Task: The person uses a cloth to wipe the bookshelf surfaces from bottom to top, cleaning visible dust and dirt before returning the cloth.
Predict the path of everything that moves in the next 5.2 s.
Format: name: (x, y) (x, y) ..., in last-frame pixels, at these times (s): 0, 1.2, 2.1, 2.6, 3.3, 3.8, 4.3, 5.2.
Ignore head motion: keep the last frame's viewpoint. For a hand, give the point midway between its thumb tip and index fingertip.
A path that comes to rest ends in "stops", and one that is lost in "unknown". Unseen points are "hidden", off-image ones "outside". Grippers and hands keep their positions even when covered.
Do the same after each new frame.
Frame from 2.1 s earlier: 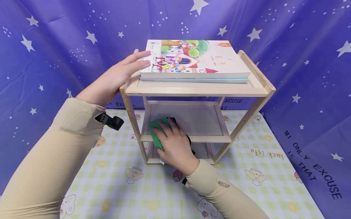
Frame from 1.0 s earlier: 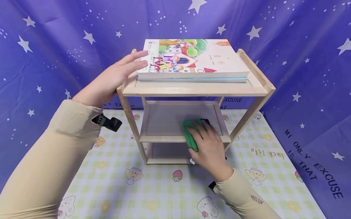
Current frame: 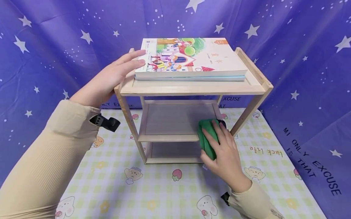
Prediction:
green cloth with black trim: (209, 135) (206, 134) (194, 134) (179, 134) (167, 134) (158, 133) (150, 133) (157, 134)
right hand: (208, 139) (206, 134) (194, 136) (179, 135) (166, 136) (157, 136) (147, 137) (155, 137)

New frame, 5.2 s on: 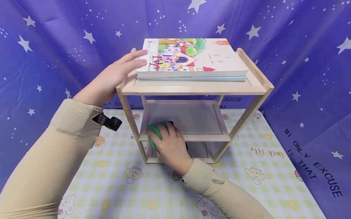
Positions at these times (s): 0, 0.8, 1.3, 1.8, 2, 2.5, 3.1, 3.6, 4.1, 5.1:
green cloth with black trim: (157, 134) (174, 135) (181, 135) (188, 135) (191, 135) (202, 135) (209, 135) (212, 138) (218, 144) (247, 143)
right hand: (156, 137) (173, 137) (179, 136) (186, 135) (189, 135) (200, 136) (208, 137) (212, 140) (221, 147) (257, 139)

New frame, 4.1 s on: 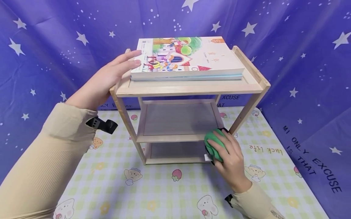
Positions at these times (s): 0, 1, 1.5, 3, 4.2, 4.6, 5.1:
green cloth with black trim: (216, 144) (245, 142) (254, 117) (247, 112) (234, 127) (230, 132) (230, 134)
right hand: (219, 146) (255, 138) (270, 107) (258, 97) (245, 118) (243, 123) (243, 126)

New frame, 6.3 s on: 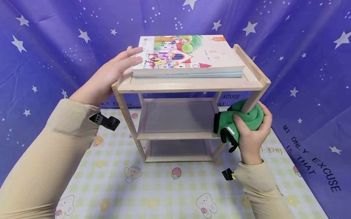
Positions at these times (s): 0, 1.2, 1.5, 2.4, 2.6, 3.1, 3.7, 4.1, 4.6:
green cloth with black trim: (240, 120) (252, 103) (252, 103) (238, 121) (234, 126) (230, 132) (232, 137) (234, 139) (244, 141)
right hand: (252, 108) (266, 87) (266, 88) (251, 110) (248, 115) (245, 121) (246, 129) (249, 132) (260, 138)

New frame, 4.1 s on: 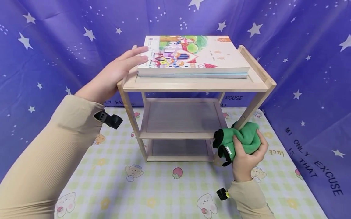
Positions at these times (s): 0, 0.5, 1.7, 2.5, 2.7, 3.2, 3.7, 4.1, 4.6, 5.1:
green cloth with black trim: (237, 140) (247, 142) (202, 136) (170, 125) (161, 121) (141, 117) (130, 116) (129, 114) (132, 122) (135, 130)
right hand: (252, 133) (264, 139) (212, 128) (177, 113) (168, 107) (146, 97) (131, 94) (129, 96) (132, 110) (134, 121)

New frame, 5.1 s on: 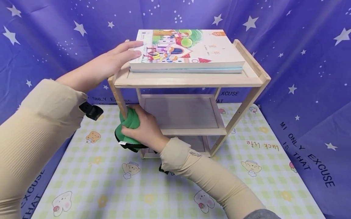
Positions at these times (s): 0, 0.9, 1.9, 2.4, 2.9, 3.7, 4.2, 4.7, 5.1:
green cloth with black trim: (129, 128) (132, 129) (128, 118) (125, 113) (125, 113) (131, 128) (132, 130) (133, 130) (137, 127)
right hand: (128, 118) (130, 119) (127, 103) (126, 90) (127, 94) (128, 116) stops

